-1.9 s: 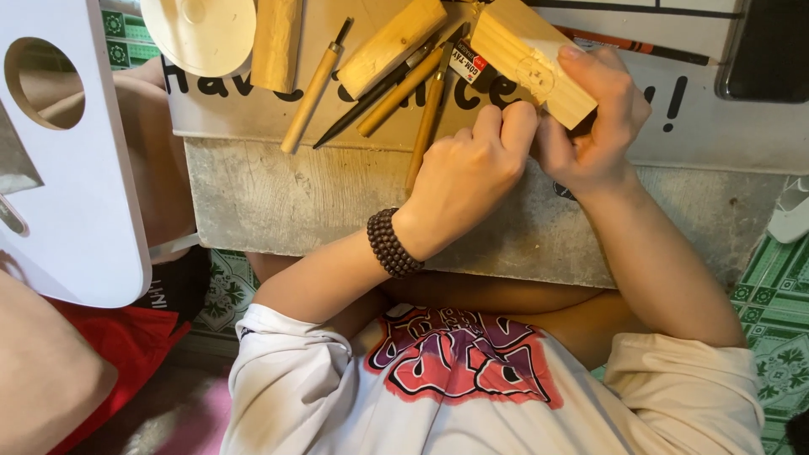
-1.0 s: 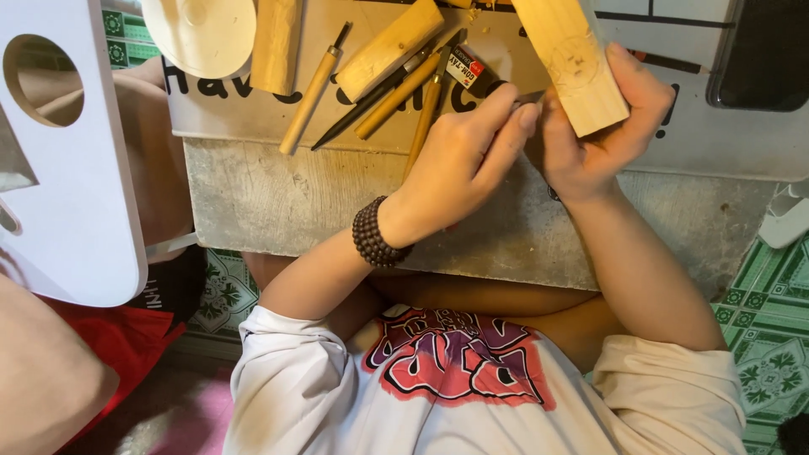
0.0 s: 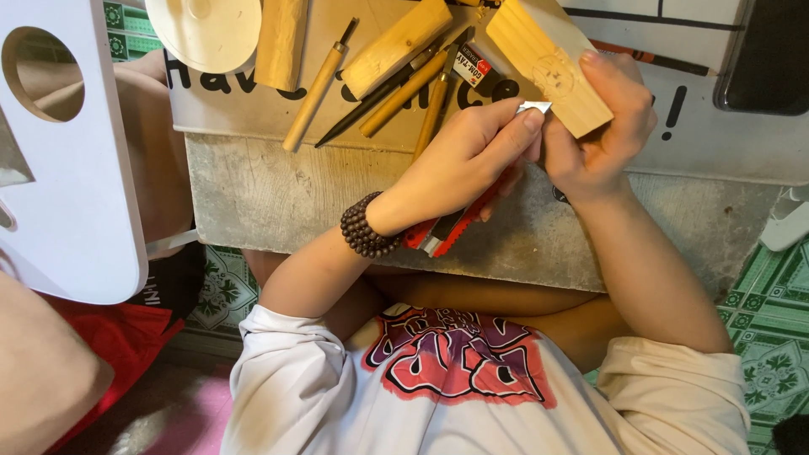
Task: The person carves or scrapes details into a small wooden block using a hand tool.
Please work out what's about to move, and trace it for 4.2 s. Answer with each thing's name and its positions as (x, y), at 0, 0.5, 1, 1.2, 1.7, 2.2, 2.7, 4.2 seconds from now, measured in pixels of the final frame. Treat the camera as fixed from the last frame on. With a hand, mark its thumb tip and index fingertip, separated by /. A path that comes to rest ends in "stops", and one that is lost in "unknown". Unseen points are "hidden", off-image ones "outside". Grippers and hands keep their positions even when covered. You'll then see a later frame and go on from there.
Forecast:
red utility knife: (470, 202) (475, 198) (480, 193) (483, 190) (487, 191) (488, 192) (488, 195) (485, 145)
left hand: (533, 121)/(523, 160) (534, 119)/(527, 159) (534, 116)/(532, 164) (537, 112)/(537, 161) (533, 109)/(538, 153) (533, 109)/(539, 151) (532, 112)/(539, 150) (526, 125)/(531, 112)
right hand: (564, 104)/(586, 64) (566, 108)/(587, 59) (568, 112)/(584, 55) (573, 113)/(592, 49) (569, 105)/(596, 45) (570, 105)/(593, 46) (567, 108)/(592, 50) (551, 100)/(599, 56)

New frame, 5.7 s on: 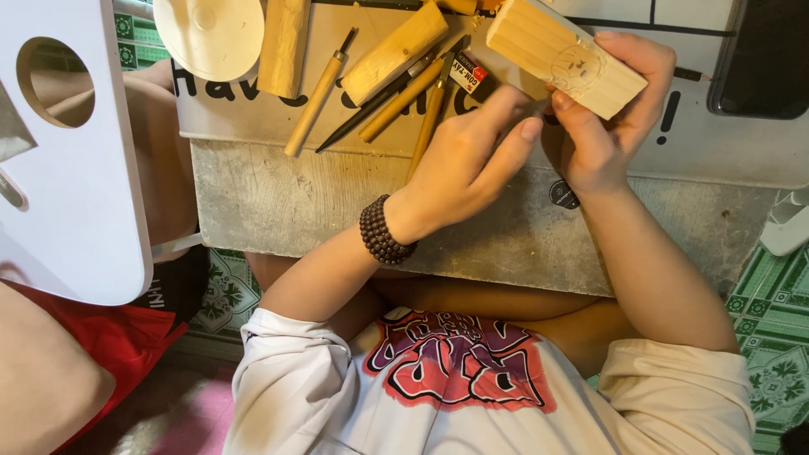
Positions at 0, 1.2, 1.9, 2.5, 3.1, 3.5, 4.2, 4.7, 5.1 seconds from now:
wooden block with a drawn face: (566, 56) (539, 73) (539, 78) (540, 80) (543, 75) (542, 75) (537, 80) stops
red utility knife: hidden (535, 115) (533, 116) (534, 116) (532, 112) (534, 112) (531, 114) (484, 165) (468, 199)
left hand: (531, 132)/(536, 110) (533, 137)/(522, 136) (530, 135)/(519, 136) (531, 138)/(522, 140) (529, 134)/(529, 119) (532, 135)/(527, 132) (529, 135)/(518, 138) (533, 137)/(512, 156) (531, 134)/(519, 170)
right hand: (567, 104)/(608, 43) (563, 121)/(577, 62) (562, 126)/(577, 63) (561, 127)/(575, 61) (556, 120)/(578, 58) (560, 120)/(578, 56) (555, 120)/(573, 63) (557, 124)/(571, 64) (559, 125)/(568, 62)

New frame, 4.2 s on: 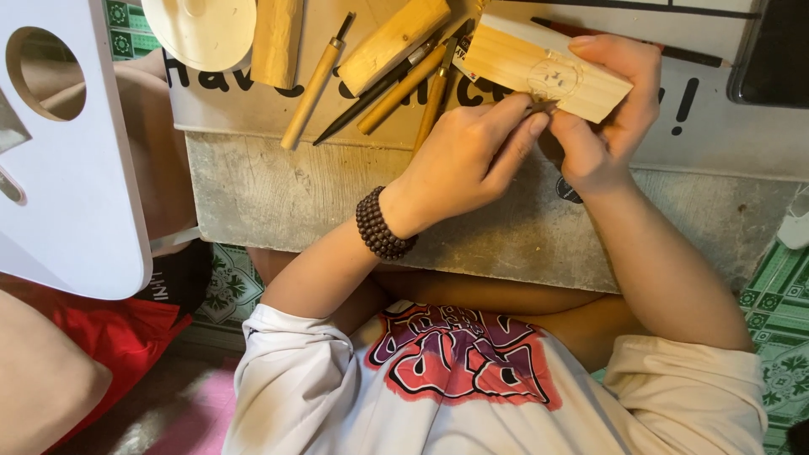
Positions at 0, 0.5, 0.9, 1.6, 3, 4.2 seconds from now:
wooden block with a drawn face: (546, 67) (546, 70) (545, 69) (546, 58) outside outside
red utility knife: (540, 105) (488, 160) (471, 196) (467, 192) (411, 107) (373, 156)
black-handled precision craft knife: (375, 90) (375, 90) (375, 90) (375, 90) (375, 90) outside
left hand: (538, 127)/(526, 130) (541, 130)/(519, 149) (539, 127)/(526, 164) (537, 120)/(522, 151) (440, 102)/(396, 42) (537, 23)/outside
right hand: (565, 110)/(586, 48) (567, 114)/(583, 50) (569, 116)/(580, 48) (554, 103)/(584, 39) (701, 5)/outside (577, 66)/outside

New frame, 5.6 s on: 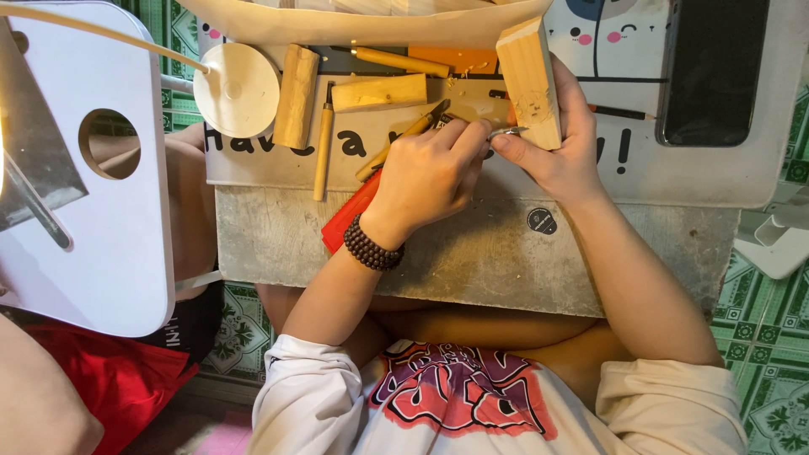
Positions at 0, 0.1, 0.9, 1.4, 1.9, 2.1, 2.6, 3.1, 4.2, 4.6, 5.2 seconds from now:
wooden block with a drawn face: (530, 83) (528, 85) (526, 86) (534, 88) (543, 91) (546, 94) (552, 94) (548, 88) (532, 99) stops
black-handled precision craft knife: (496, 134) (497, 134) hidden hidden hidden hidden hidden (524, 119) (499, 134) stops
left hand: (475, 147)/(481, 129) (462, 157)/(481, 131) (463, 152)/(481, 120) (476, 141)/(484, 117) (473, 137)/(484, 114) (476, 143)/(490, 114) (478, 143)/(489, 113) (472, 151)/(489, 117) (464, 156)/(480, 125) (457, 159)/(479, 126) (461, 163)/(477, 133)
right hand: (496, 143)/(540, 56) (497, 144)/(540, 59) (495, 129)/(530, 64) (503, 127)/(538, 67) (509, 120)/(548, 66) (512, 122)/(553, 68) (511, 120)/(560, 69) (503, 127)/(547, 65) (488, 139)/(541, 66) (487, 140)/(538, 71) (487, 142)/(532, 81)

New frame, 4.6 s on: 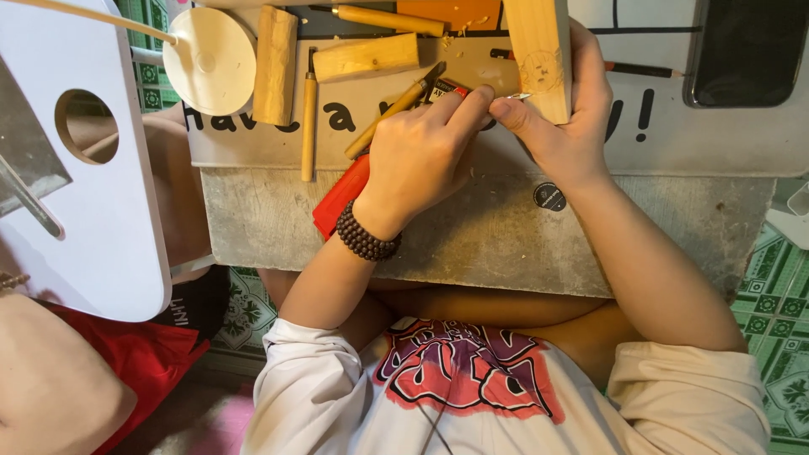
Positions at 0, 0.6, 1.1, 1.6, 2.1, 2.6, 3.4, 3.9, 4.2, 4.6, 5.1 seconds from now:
wooden block with a drawn face: (538, 56) (537, 59) (551, 56) (556, 57) (564, 59) (569, 62) (560, 57) (560, 58) (557, 60) (542, 62) (538, 65)
black-handled precision craft knife: (508, 99) (510, 102) (534, 94) (534, 94) (535, 95) (535, 96) (477, 85) (509, 101) stops
left hand: (458, 129)/(481, 90) (462, 132)/(479, 98) (480, 112)/(484, 87) (478, 109)/(485, 80) (481, 111)/(494, 78) (490, 128)/(501, 82) (480, 94)/(472, 76) (491, 111)/(492, 86) (489, 117)/(491, 87) (470, 119)/(479, 99) (472, 113)/(473, 101)
right hand: (491, 105)/(551, 21) (491, 108)/(543, 33) (508, 96)/(547, 37) (517, 92)/(549, 44) (522, 90)/(550, 47) (524, 100)/(556, 57) (529, 118)/(563, 25) (522, 115)/(566, 17) (517, 109)/(561, 18) (497, 105)/(558, 13) (498, 97)/(549, 20)

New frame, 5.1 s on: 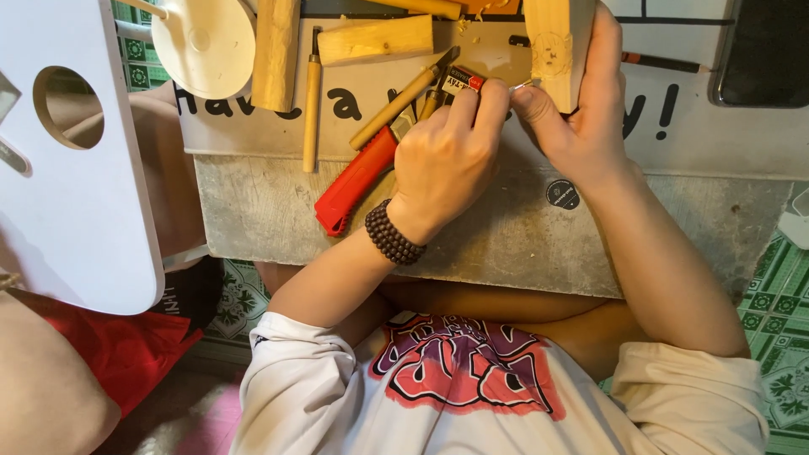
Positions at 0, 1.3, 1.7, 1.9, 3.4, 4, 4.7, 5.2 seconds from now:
wooden block with a drawn face: (557, 51) (589, 60) (591, 58) (590, 52) (578, 49) (563, 43) (574, 41) (578, 44)
black-handled precision craft knife: (518, 87) (537, 98) (504, 79) (488, 69) (511, 78) (515, 96) stops
left hand: (483, 100)/(486, 87) (499, 122)/(513, 82) (496, 95)/(496, 76) (488, 82)/(483, 63) (498, 87)/(491, 85) (502, 104)/(497, 88) (488, 105)/(498, 72) (477, 115)/(497, 77)
right hand: (512, 84)/(573, 1) (538, 94)/(592, 23) (575, 87)/(591, 29) (558, 86)/(589, 19) (610, 74)/(569, 26) (530, 110)/(578, 7) (528, 94)/(589, 4) (530, 96)/(587, 15)

